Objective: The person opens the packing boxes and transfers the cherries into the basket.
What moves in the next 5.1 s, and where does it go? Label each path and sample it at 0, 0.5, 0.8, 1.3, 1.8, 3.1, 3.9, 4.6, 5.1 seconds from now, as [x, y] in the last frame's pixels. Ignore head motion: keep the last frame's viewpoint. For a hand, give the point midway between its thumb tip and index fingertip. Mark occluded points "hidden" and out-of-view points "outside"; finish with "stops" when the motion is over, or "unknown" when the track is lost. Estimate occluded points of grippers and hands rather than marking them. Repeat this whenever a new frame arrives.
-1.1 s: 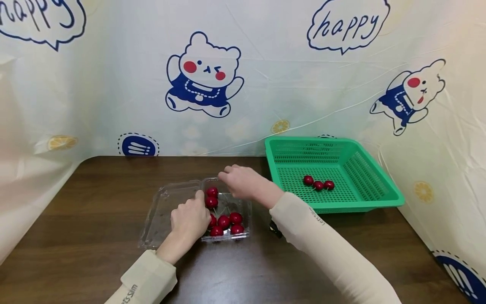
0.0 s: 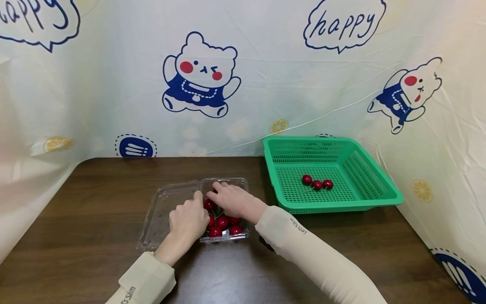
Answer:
red cherry: hidden hidden [219, 194] hidden hidden [233, 178] [267, 157] [281, 155] [292, 159]
right hand: [209, 203] [210, 206] [212, 207] [213, 207] [213, 204] [224, 182] [256, 162] [270, 158] [281, 161]

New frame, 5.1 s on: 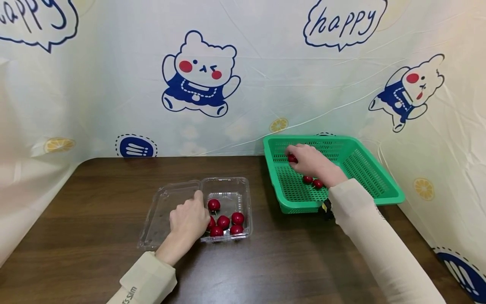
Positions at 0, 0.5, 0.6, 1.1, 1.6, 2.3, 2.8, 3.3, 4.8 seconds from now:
red cherry: [292, 158] [303, 161] [305, 161] [307, 166] [308, 174] [307, 177] [306, 177] [280, 175] [280, 175]
right hand: [281, 160] [293, 162] [294, 163] [297, 168] [298, 178] [298, 181] [299, 182] [300, 179] [270, 161]

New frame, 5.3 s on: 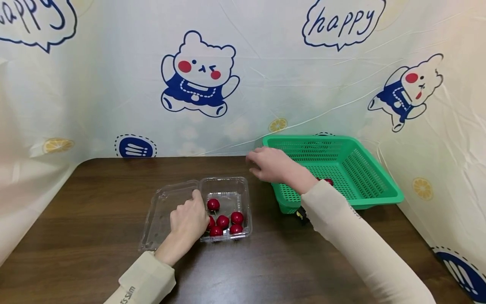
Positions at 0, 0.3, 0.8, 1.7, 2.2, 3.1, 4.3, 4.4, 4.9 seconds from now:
red cherry: [213, 205] [213, 205] [213, 205] [214, 208] hidden hidden hidden hidden [221, 193]
red cherry: [211, 222] [211, 222] [211, 222] [211, 222] [211, 222] [211, 222] [211, 222] [214, 218] [221, 212]
right hand: [242, 168] [229, 179] [217, 196] [205, 208] [207, 210] [209, 209] [210, 201] [210, 200] [211, 195]

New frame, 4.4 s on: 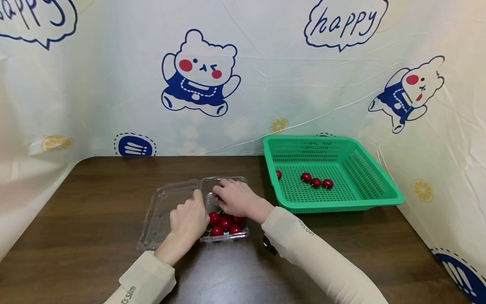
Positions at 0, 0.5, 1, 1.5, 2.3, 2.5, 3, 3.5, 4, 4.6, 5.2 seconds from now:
red cherry: hidden [221, 192] [222, 191] [227, 186] [245, 173] [252, 170] [270, 164] [288, 161] [299, 165] [307, 173] [306, 177]
red cherry: [214, 218] [221, 212] [222, 211] [222, 203] stops
right hand: [210, 199] [211, 195] [213, 194] [216, 191] [233, 177] [240, 175] [255, 167] [274, 164] [286, 168] [295, 177] [297, 183]

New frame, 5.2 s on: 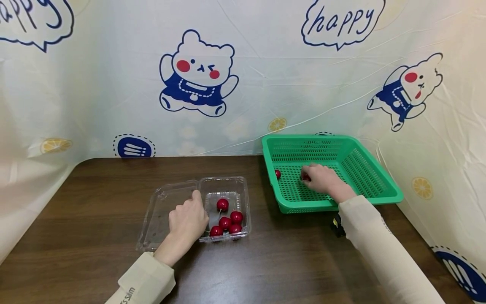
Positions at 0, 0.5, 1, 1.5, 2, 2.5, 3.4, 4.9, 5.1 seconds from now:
right hand: [296, 182] [297, 182] [298, 180] [297, 177] [290, 167] [279, 159] [254, 156] [212, 201] [211, 203]

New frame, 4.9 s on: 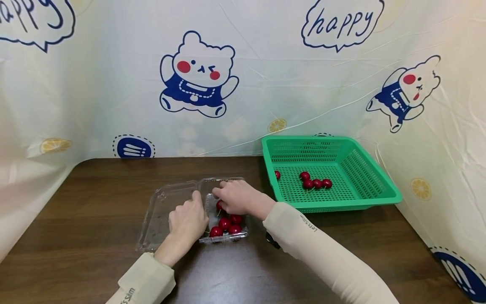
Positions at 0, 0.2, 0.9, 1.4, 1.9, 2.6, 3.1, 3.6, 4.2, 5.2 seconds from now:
red cherry: [221, 206] [221, 206] hidden hidden hidden hidden hidden [231, 176] [253, 158] [295, 151]
right hand: [212, 201] [211, 204] [209, 210] [207, 211] [208, 211] [210, 206] [214, 192] [223, 179] [243, 163] [284, 156]

